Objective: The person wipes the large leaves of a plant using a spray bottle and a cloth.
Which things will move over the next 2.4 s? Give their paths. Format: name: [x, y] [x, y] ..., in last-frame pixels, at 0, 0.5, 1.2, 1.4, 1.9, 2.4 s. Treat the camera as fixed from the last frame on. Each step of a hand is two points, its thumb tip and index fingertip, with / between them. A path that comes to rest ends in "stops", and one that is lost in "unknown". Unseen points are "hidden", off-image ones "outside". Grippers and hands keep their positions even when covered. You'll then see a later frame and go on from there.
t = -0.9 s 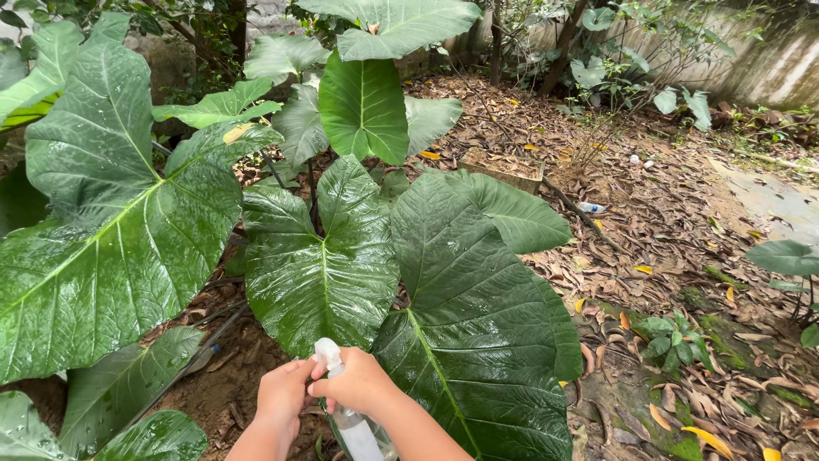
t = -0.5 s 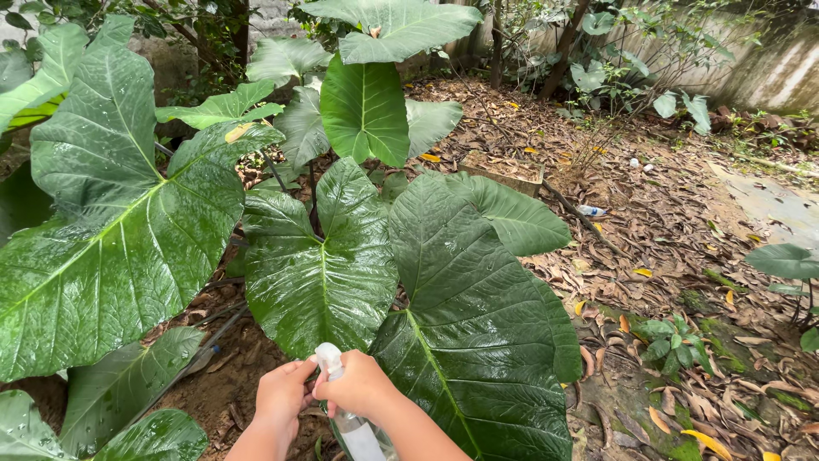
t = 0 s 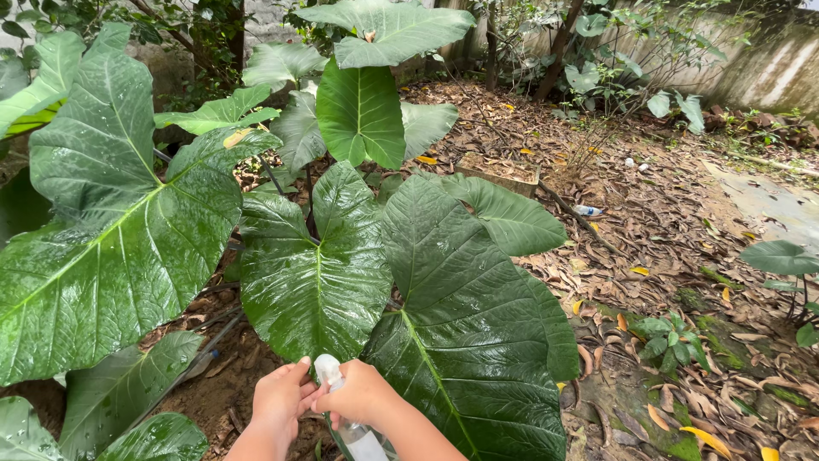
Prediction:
clear spray bottle with white nozzle: [357, 433] [359, 437] [360, 433] [362, 428] [370, 416] [363, 423]
left hand: [305, 359]/[311, 369] [306, 359]/[305, 365] [299, 342]/[300, 341] [298, 344]/[301, 344] [304, 355]/[298, 356] [305, 366]/[292, 341]
right hand: [319, 407]/[325, 401] [321, 413]/[326, 406] [321, 402]/[328, 396] [327, 389]/[334, 378] [337, 383]/[342, 373] [332, 381]/[338, 384]

